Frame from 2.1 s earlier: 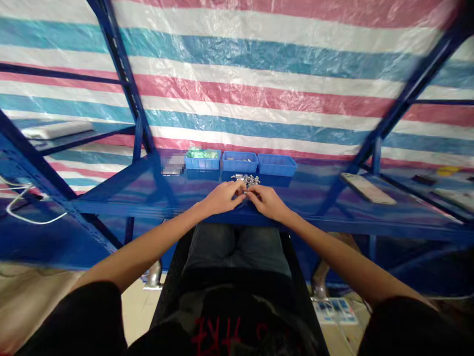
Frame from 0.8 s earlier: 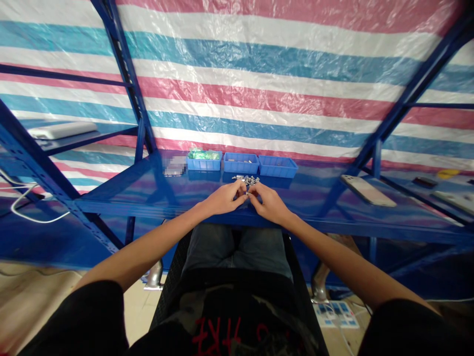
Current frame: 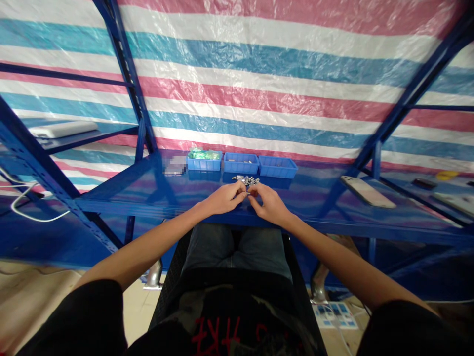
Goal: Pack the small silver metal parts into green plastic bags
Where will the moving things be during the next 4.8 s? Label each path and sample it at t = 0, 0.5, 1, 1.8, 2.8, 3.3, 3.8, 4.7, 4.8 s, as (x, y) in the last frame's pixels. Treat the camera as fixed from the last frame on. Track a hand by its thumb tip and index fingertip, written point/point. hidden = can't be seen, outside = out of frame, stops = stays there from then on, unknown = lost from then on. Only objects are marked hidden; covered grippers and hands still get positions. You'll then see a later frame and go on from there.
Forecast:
small silver metal part: (248, 194) (279, 162) (292, 156) hidden hidden hidden hidden hidden hidden
left hand: (246, 194)/(245, 196) (241, 200)/(243, 203) (242, 202)/(242, 205) (244, 203)/(244, 206) (245, 196)/(240, 197) stops
right hand: (251, 198)/(248, 195) (278, 165)/(278, 163) (291, 155)/(292, 157) (255, 178)/(252, 180) (248, 192)/(247, 194) stops

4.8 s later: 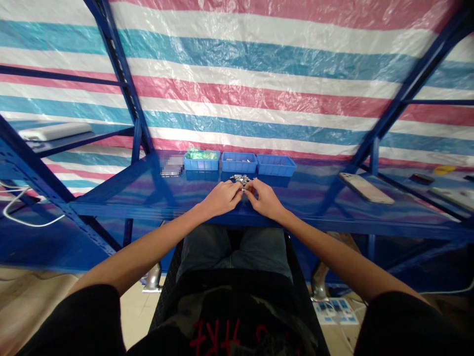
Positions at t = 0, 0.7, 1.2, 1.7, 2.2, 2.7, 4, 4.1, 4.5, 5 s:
small silver metal part: (244, 190) (245, 189) (244, 190) (244, 189) (244, 189) (243, 189) (246, 189) (246, 189) (244, 190) (278, 139)
right hand: (246, 192)/(245, 192) (248, 188)/(248, 196) (247, 192)/(245, 191) (248, 189)/(248, 197) (247, 191)/(244, 188) (247, 191)/(245, 193) (248, 189)/(248, 196) (248, 189)/(248, 196) (246, 191)/(243, 189) (273, 141)/(276, 137)

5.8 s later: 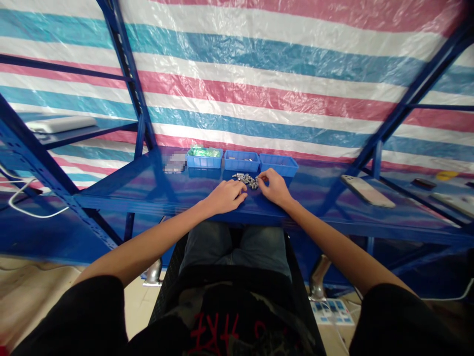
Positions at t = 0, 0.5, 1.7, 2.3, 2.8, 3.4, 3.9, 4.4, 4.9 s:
small silver metal part: (257, 178) (245, 191) (247, 192) (246, 194) (246, 194) (246, 192) (246, 194) (247, 195) (279, 145)
right hand: (259, 180)/(258, 181) (250, 192)/(248, 194) (249, 193)/(248, 195) (251, 195)/(246, 192) (251, 195)/(247, 194) (249, 194)/(248, 196) (249, 195)/(250, 199) (250, 198)/(248, 196) (274, 153)/(277, 147)

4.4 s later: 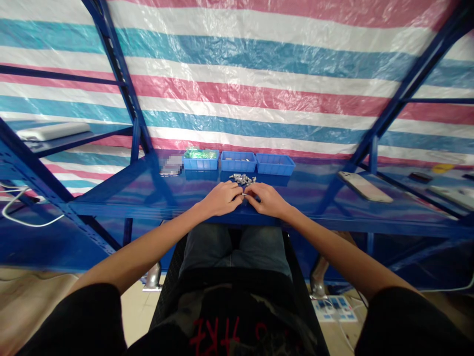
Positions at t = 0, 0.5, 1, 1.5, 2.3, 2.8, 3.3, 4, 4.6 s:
small silver metal part: (244, 195) (275, 143) hidden hidden hidden hidden hidden hidden hidden
small silver metal part: hidden hidden hidden (253, 185) (243, 195) stops
right hand: (247, 198)/(245, 197) (270, 152)/(273, 146) (259, 179)/(256, 180) (255, 190)/(254, 191) (247, 198)/(244, 199) (249, 196)/(246, 197) (248, 196)/(245, 197) (248, 194)/(246, 195) (247, 194)/(248, 200)

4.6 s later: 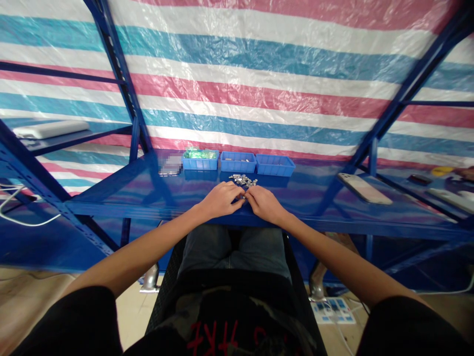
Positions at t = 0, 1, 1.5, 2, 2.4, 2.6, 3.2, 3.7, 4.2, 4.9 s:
small silver metal part: (245, 194) (245, 193) (244, 193) (244, 193) (245, 193) (244, 192) (244, 193) (244, 192) (245, 193) (271, 149)
right hand: (246, 194)/(247, 201) (249, 193)/(248, 198) (247, 266)/(236, 253) unknown

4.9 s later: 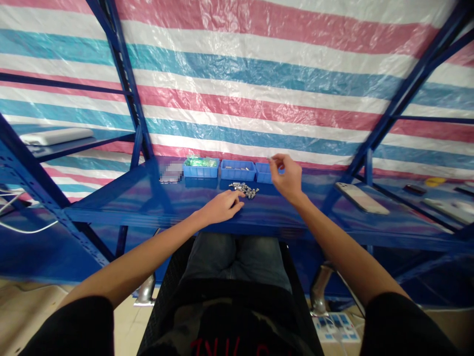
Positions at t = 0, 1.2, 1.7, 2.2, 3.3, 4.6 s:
left hand: (243, 204)/(246, 198) (245, 208)/(244, 202) (243, 204)/(242, 203) (242, 203)/(242, 201) (240, 206)/(238, 206) (239, 207)/(238, 208)
right hand: (269, 162)/(269, 161) (247, 199)/(245, 201) (246, 201)/(245, 201) (247, 201)/(245, 200) (244, 201)/(244, 204) (245, 204)/(242, 205)

